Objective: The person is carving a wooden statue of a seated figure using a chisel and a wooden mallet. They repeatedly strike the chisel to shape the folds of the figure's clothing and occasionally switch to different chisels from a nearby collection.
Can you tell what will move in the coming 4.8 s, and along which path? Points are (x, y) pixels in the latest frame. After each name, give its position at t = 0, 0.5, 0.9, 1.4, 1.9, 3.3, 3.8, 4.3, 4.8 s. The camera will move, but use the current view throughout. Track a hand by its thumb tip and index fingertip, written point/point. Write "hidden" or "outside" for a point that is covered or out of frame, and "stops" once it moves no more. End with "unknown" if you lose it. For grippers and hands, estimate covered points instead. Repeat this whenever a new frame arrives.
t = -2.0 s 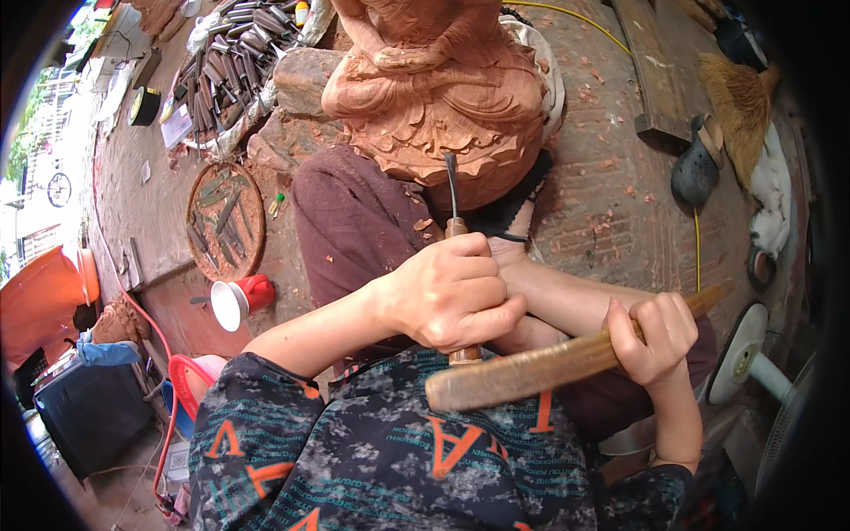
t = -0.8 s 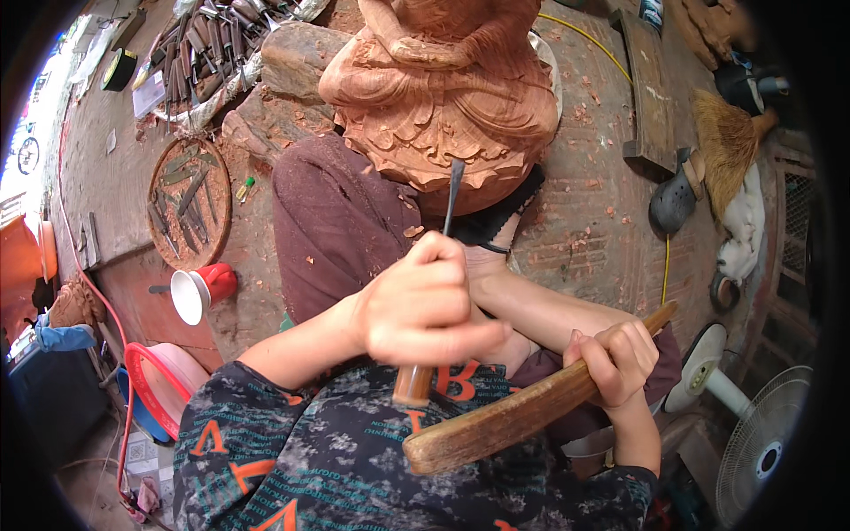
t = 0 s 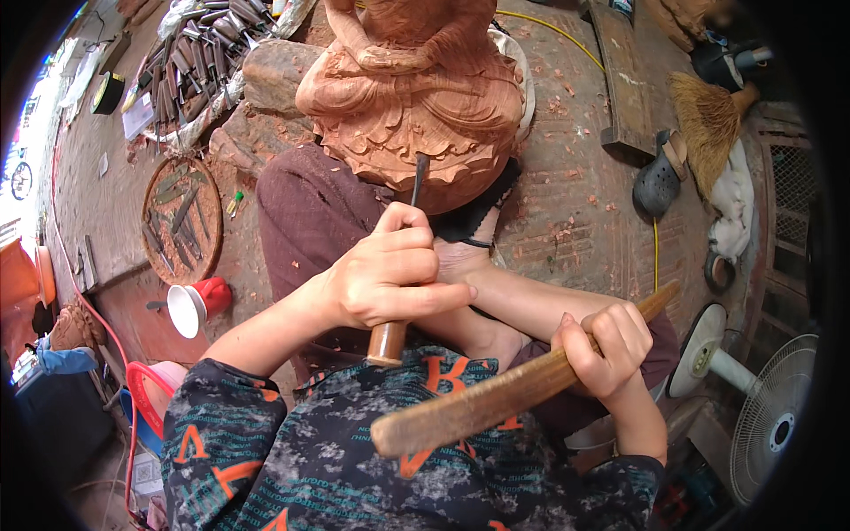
long flat wooden mallet: (529, 384) (565, 382) (575, 374) (604, 338) (578, 332) (572, 296) (579, 302) (682, 302) (674, 301)
chisel with light brown handle: (404, 259) (444, 282) (497, 276) (525, 244) (216, 36) hidden hidden hidden hidden
chisel with dark brown handle: hidden hidden hidden hidden hidden hidden (204, 113) (572, 230) (547, 221)
left hand: (439, 312)/(469, 292) (501, 335)/(522, 326) (540, 331)/(560, 330) (569, 307)/(588, 290) (228, 38)/(221, 14) (204, 99)/(203, 100) (207, 88)/(207, 77) (598, 261)/(627, 247) (588, 260)/(618, 247)
right hand: (575, 318)/(567, 320) (585, 310)/(605, 318) (586, 302)/(608, 309) (599, 284)/(631, 263) (552, 295)/(588, 263) (550, 283)/(580, 254) (552, 285)/(584, 258) (619, 265)/(652, 252) (625, 275)/(647, 248)

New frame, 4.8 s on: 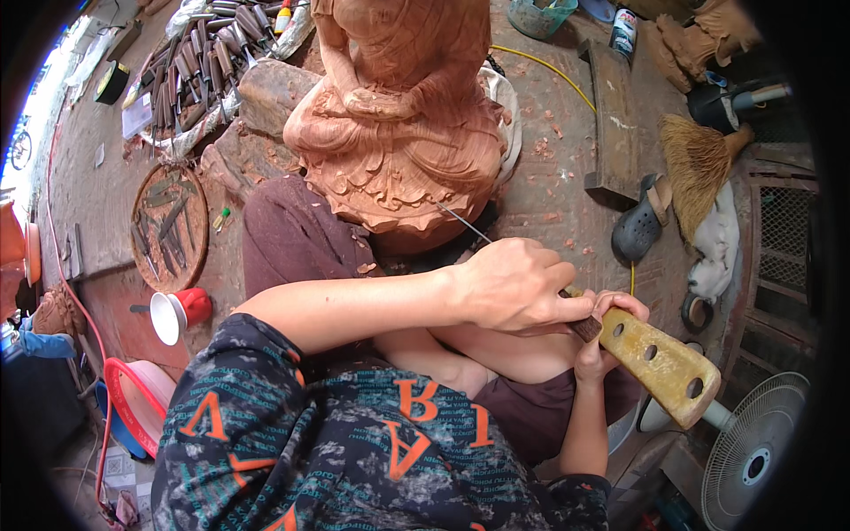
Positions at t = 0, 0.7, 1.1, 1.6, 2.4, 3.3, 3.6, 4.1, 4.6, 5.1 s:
long flat wooden mallet: (640, 349) (628, 361) (606, 377) (585, 391) (563, 391) (572, 396) (556, 391) (563, 394) (560, 401) (567, 398)
chisel with dark brown handle: (518, 268) (513, 265) (504, 277) (488, 291) (465, 294) (466, 301) (466, 302) (459, 303) (444, 310) (444, 303)
left hand: (555, 308)/(586, 298) (552, 315)/(577, 291) (542, 338)/(552, 309) (515, 368)/(536, 335) (473, 372)/(487, 330) (482, 382)/(493, 333) (483, 379)/(493, 330) (489, 372)/(495, 330) (467, 373)/(470, 334) (467, 365)/(471, 330)
right hand: (592, 323)/(619, 296) (573, 317)/(604, 300) (582, 309)/(600, 317) (589, 319)/(606, 333) (590, 319)/(599, 338) (587, 324)/(599, 340) (585, 322)/(596, 336) (593, 323)/(606, 337) (581, 324)/(596, 338) (584, 333)/(596, 355)

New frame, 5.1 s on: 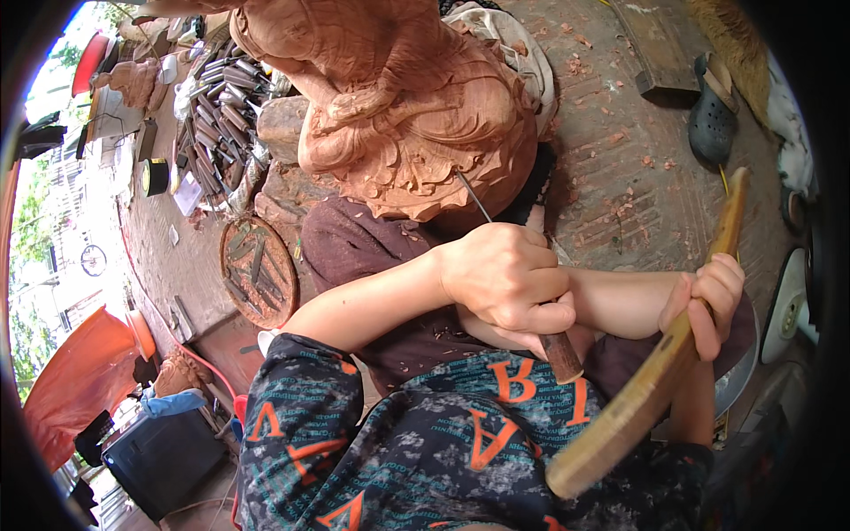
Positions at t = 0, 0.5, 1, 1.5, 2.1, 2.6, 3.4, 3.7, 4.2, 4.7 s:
long flat wooden mallet: (667, 358) (667, 348) (660, 354) (648, 351) (658, 363) (652, 335) (676, 369) (670, 352) (685, 354) (671, 358)
chisel with dark brown handle: (514, 275) (506, 290) (506, 280) (510, 287) (509, 273) (521, 254) (527, 272) (508, 279) (533, 278) (519, 274)
left hand: (551, 338)/(549, 297) (548, 311)/(536, 308) (565, 322)/(525, 310) (571, 312)/(532, 308) (562, 301)/(524, 296) (545, 289)/(539, 270) (559, 313)/(545, 287) (541, 314)/(522, 312) (584, 312)/(586, 310) (596, 310)/(577, 291)
right hand: (678, 272)/(693, 301) (682, 249)/(699, 261) (671, 265)/(688, 285) (670, 261)/(681, 279) (671, 275)/(681, 298) (677, 261)/(691, 275) (686, 276)/(710, 305) (688, 249)/(708, 263) (688, 249)/(710, 260) (673, 258)/(698, 270)

